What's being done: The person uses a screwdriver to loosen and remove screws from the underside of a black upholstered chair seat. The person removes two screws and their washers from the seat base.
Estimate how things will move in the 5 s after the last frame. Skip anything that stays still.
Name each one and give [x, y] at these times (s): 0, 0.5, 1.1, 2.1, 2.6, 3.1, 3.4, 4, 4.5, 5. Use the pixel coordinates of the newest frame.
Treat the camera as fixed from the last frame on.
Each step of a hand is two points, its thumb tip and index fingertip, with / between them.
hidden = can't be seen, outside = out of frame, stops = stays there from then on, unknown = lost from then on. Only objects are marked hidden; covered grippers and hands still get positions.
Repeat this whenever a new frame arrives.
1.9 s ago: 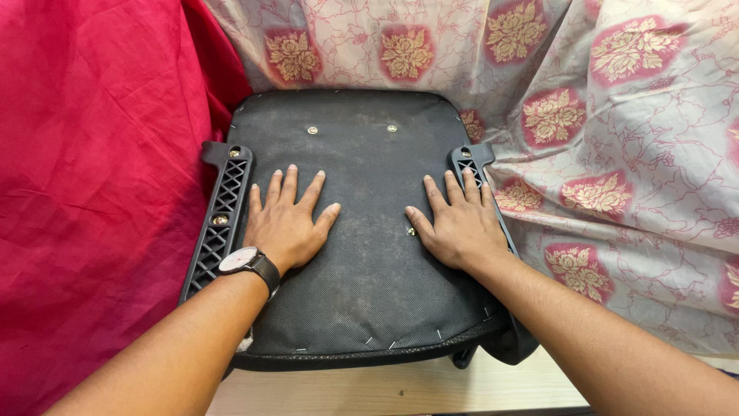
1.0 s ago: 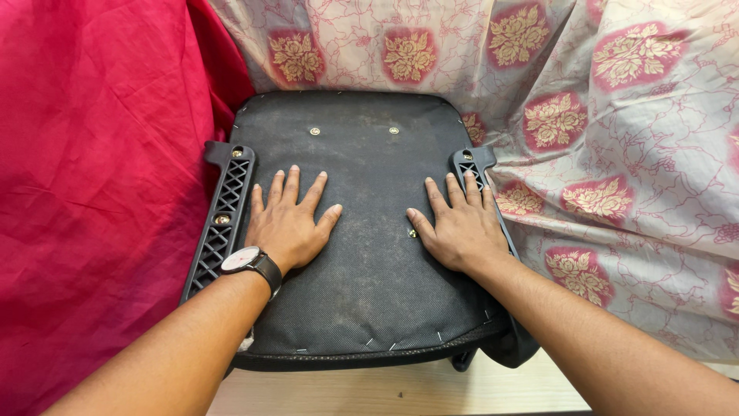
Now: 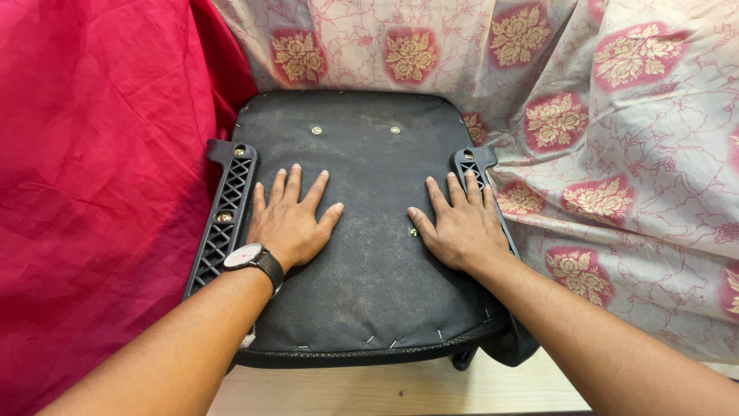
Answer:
black-handled screwdriver: [463, 359] [463, 359] [463, 359] [463, 359] [463, 359] [534, 294] [543, 215] [482, 189] [462, 189] [449, 187]
left hand: [339, 208]/[322, 171] [339, 208]/[322, 171] [339, 209]/[322, 171] [409, 265]/[389, 221] [405, 265]/[386, 219] [413, 267]/[406, 225] [407, 257]/[408, 230] [410, 249]/[406, 224] unknown
right hand: [412, 213]/[433, 177] [412, 212]/[433, 176] [412, 213]/[433, 177] [527, 317]/[535, 308] [472, 349]/[477, 341] [511, 301]/[523, 281] [544, 219]/[556, 208] [491, 154]/[502, 142] [462, 162]/[477, 143] [448, 165]/[454, 126]

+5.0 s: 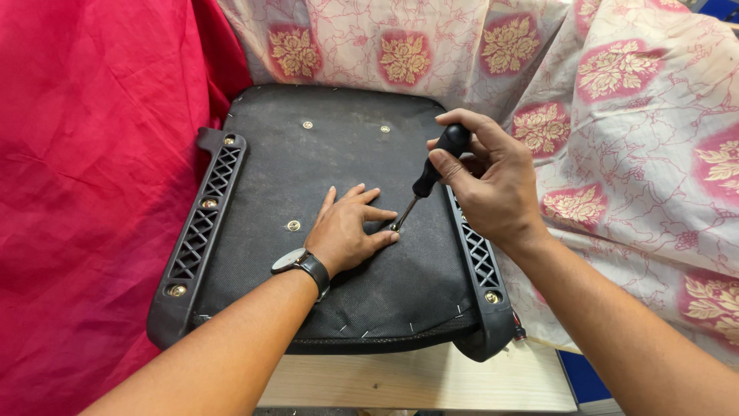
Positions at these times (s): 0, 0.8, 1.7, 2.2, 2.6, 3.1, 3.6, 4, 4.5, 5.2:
black-handled screwdriver: [431, 173] [427, 171] [430, 168] [422, 169] stops
right hand: [434, 156]/[440, 120] [442, 132]/[426, 115] [424, 150]/[431, 116] [433, 140]/[427, 113] [430, 139]/[427, 101] [428, 137]/[434, 117] [414, 135]/[416, 118] [410, 140]/[414, 118] [423, 135]/[424, 116] [430, 132]/[431, 115]

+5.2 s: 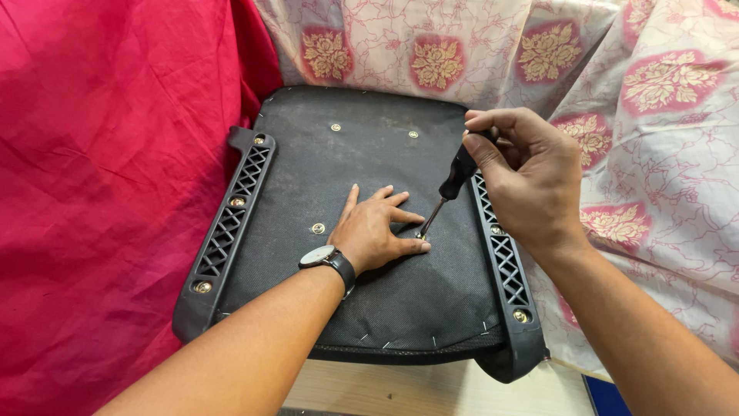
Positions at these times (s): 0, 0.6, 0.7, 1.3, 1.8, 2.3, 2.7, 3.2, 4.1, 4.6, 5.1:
right hand: [466, 140]/[468, 122] [481, 139]/[477, 112] [477, 139]/[474, 114] [461, 146]/[464, 119] [463, 144]/[469, 115] [466, 147]/[462, 119] [445, 154]/[441, 132] [442, 151]/[448, 127] [460, 138]/[458, 114] stops

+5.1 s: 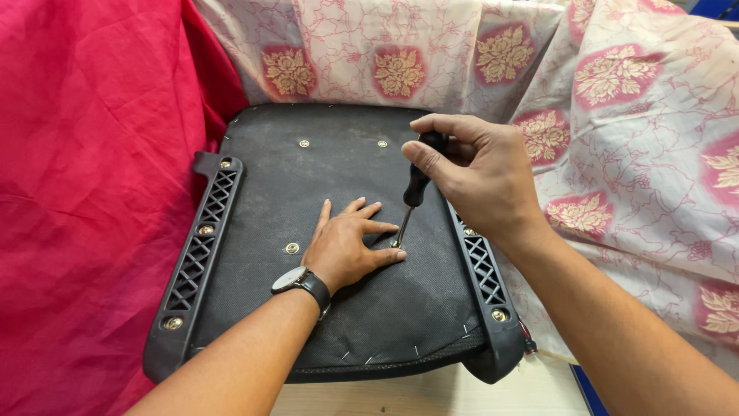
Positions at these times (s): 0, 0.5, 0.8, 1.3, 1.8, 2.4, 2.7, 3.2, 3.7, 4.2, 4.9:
black-handled screwdriver: [416, 188] [418, 193] [419, 192] [415, 190] [416, 186] [413, 185] [413, 194] [406, 203] [422, 192] [427, 188] [417, 188]
right hand: [414, 150]/[414, 129] [416, 158]/[412, 138] [415, 151]/[415, 136] [416, 150]/[417, 124] [429, 136]/[426, 115] [423, 146]/[417, 120] [410, 154]/[412, 132] [403, 173]/[407, 141] [434, 151]/[432, 126] [439, 147]/[434, 120] [418, 149]/[422, 124]

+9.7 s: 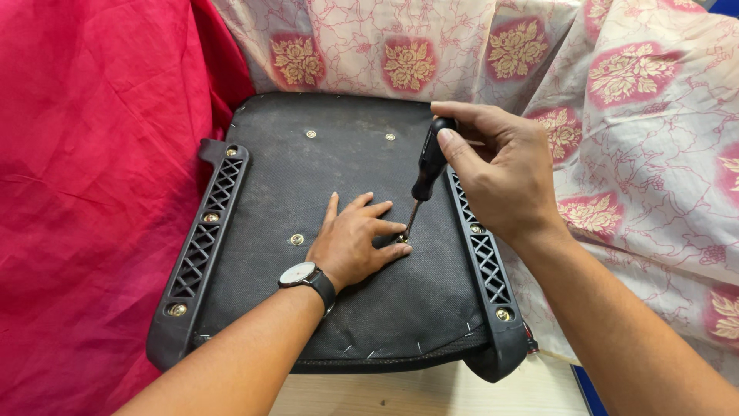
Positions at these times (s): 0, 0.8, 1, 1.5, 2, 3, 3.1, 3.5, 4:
black-handled screwdriver: [425, 179] [431, 184] [431, 180] [484, 146] [427, 207] [420, 207] stops
left hand: [409, 255]/[402, 232] [399, 250]/[400, 237] [400, 250]/[403, 230] [400, 251]/[404, 241] [402, 250]/[404, 235] [376, 242]/[397, 228] stops
right hand: [441, 135]/[434, 113] [436, 142]/[442, 121] [449, 139]/[448, 111] [508, 119]/[540, 105] [427, 231]/[439, 213] [402, 250]/[401, 236] stops

